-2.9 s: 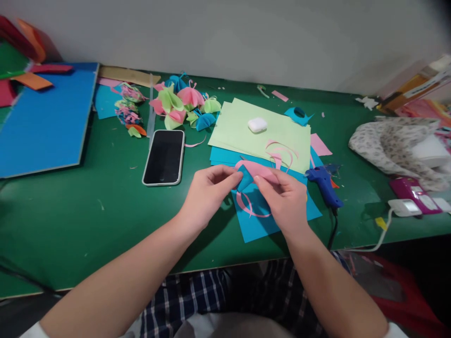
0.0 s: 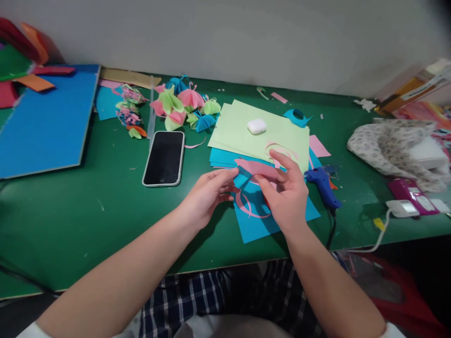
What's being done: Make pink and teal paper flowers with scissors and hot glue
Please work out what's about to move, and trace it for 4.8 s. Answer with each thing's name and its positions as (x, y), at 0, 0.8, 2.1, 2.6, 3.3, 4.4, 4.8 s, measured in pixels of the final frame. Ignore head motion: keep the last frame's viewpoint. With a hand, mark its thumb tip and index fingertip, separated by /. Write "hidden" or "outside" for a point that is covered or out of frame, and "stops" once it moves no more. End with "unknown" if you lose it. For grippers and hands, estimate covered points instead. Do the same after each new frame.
pink paper circle: (258, 170) (266, 179) (267, 185) (264, 181) stops
folded teal paper circle: (242, 177) (250, 179) (255, 178) (252, 178) hidden hidden hidden
left hand: (239, 169)/(239, 176) (246, 178)/(245, 174) (248, 186)/(252, 178) (245, 182)/(249, 176) (248, 187)/(252, 183) (246, 189)/(255, 186) (245, 184)/(248, 181)
right hand: (259, 177)/(270, 152) (264, 174)/(275, 149) (264, 182)/(275, 150) (259, 184)/(270, 152) (259, 180)/(268, 157) (258, 180)/(267, 160) (271, 174)/(274, 157)

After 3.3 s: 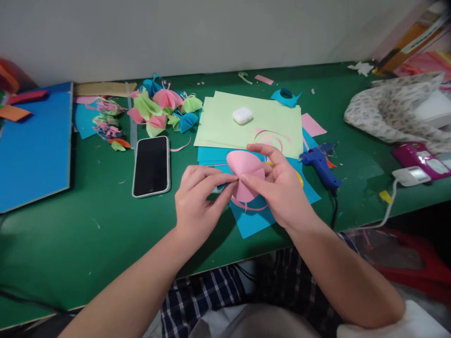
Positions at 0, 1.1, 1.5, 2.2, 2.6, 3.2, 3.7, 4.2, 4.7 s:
pink paper circle: (245, 175) (245, 176) (245, 174) (237, 165) (232, 159) (230, 163) stops
folded teal paper circle: hidden hidden hidden (225, 172) (229, 174) (234, 180) (236, 184) (234, 182) (238, 185)
left hand: (233, 184)/(236, 179) (233, 186)/(239, 181) (230, 181)/(231, 178) (224, 174)/(223, 172) (231, 174)/(227, 171) (235, 177)/(236, 181) (238, 180)/(237, 185) (234, 176)/(234, 183) (239, 181)/(237, 184)
right hand: (241, 176)/(248, 148) (241, 175)/(249, 151) (252, 166)/(254, 147) (232, 192)/(252, 142) (245, 177)/(253, 142) (242, 176)/(245, 144) (242, 174)/(246, 144) (243, 174)/(246, 144) (245, 170)/(246, 147)

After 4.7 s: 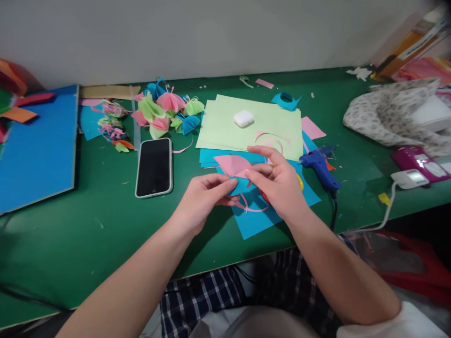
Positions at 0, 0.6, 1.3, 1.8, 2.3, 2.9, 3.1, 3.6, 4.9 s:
pink paper circle: (233, 166) (234, 170) (235, 170) (236, 167) (240, 161) (235, 162) (237, 159) (237, 172) (248, 175)
folded teal paper circle: (239, 186) (236, 185) (234, 184) (232, 181) stops
left hand: (240, 182)/(238, 186) (242, 183)/(239, 188) (243, 186)/(240, 188) (236, 184)/(236, 182) (238, 185)/(238, 182) (234, 176)/(231, 182) (235, 177)/(226, 169) (234, 179)/(232, 176) (237, 179)/(234, 179)
right hand: (246, 171)/(247, 149) (243, 178)/(242, 155) (242, 179)/(242, 158) (241, 179)/(243, 158) (244, 175)/(253, 148) (248, 173)/(254, 142) (250, 170)/(258, 143) (242, 178)/(249, 147) (244, 178)/(251, 146)

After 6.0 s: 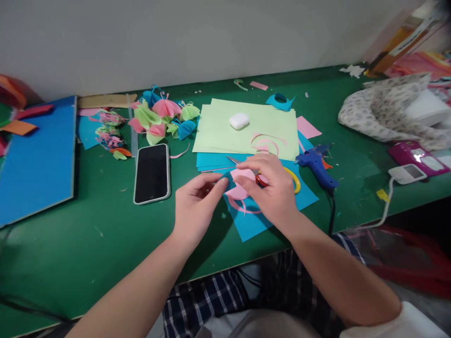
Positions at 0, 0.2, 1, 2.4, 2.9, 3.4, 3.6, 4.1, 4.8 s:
folded teal paper circle: (228, 180) (229, 179) (232, 185) (231, 182) (227, 180) (222, 181) (214, 178) (230, 185) (225, 186)
left hand: (226, 181)/(225, 179) (228, 184)/(228, 182) (232, 186)/(231, 188) (230, 185)/(227, 186) (225, 185)/(224, 184) (219, 183)/(217, 180) (212, 180)/(209, 177) (227, 190)/(228, 188) (221, 187)/(220, 186)
right hand: (237, 176)/(237, 169) (234, 178)/(233, 179) (238, 183)/(238, 186) (243, 178)/(240, 182) (237, 181)/(234, 180) (245, 173)/(244, 175) (252, 167)/(250, 168) (244, 180)/(240, 187) (253, 178)/(250, 181)

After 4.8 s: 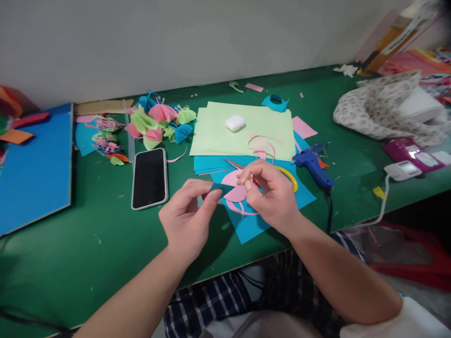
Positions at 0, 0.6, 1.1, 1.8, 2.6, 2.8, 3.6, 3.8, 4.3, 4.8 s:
folded teal paper circle: (221, 190) (230, 193) (233, 194) (218, 181) (228, 195) (220, 197) (255, 211) (258, 206) (258, 206) (255, 211)
blue hot glue gun: (312, 165) (312, 165) (312, 165) (312, 165) (313, 165) (313, 162) (339, 190) (348, 184) (343, 186) (325, 185)
left hand: (217, 190)/(216, 190) (228, 198)/(231, 196) (233, 200)/(234, 199) (217, 184)/(212, 179) (225, 199)/(225, 192) (217, 200)/(220, 194) (253, 216)/(256, 201) (243, 211)/(251, 205) (246, 209)/(249, 207) (249, 206)/(254, 205)
right hand: (249, 180)/(246, 184) (240, 187)/(238, 195) (243, 189)/(243, 196) (267, 266)/(262, 270) (312, 174)/(324, 168) (311, 171)/(323, 167) (268, 201)/(271, 202) (272, 200)/(271, 204) (271, 200)/(271, 206) (270, 200)/(270, 202)

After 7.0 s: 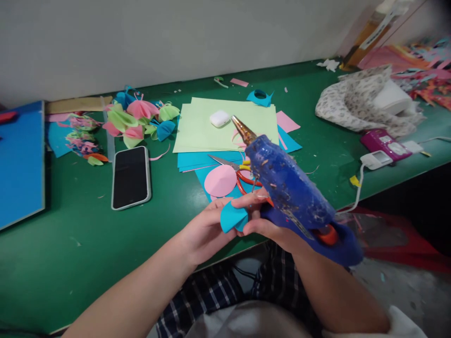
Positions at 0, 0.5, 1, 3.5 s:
folded teal paper circle: (233, 218) (238, 212) (234, 217) (234, 206)
blue hot glue gun: (292, 197) (289, 187) (288, 194) (303, 210)
left hand: (245, 213)/(259, 203) (243, 211)/(247, 207) (245, 215)/(250, 206) (224, 203)/(227, 200)
right hand: (236, 227)/(235, 198) (247, 211)/(245, 191) (236, 216)/(239, 197) (248, 213)/(254, 203)

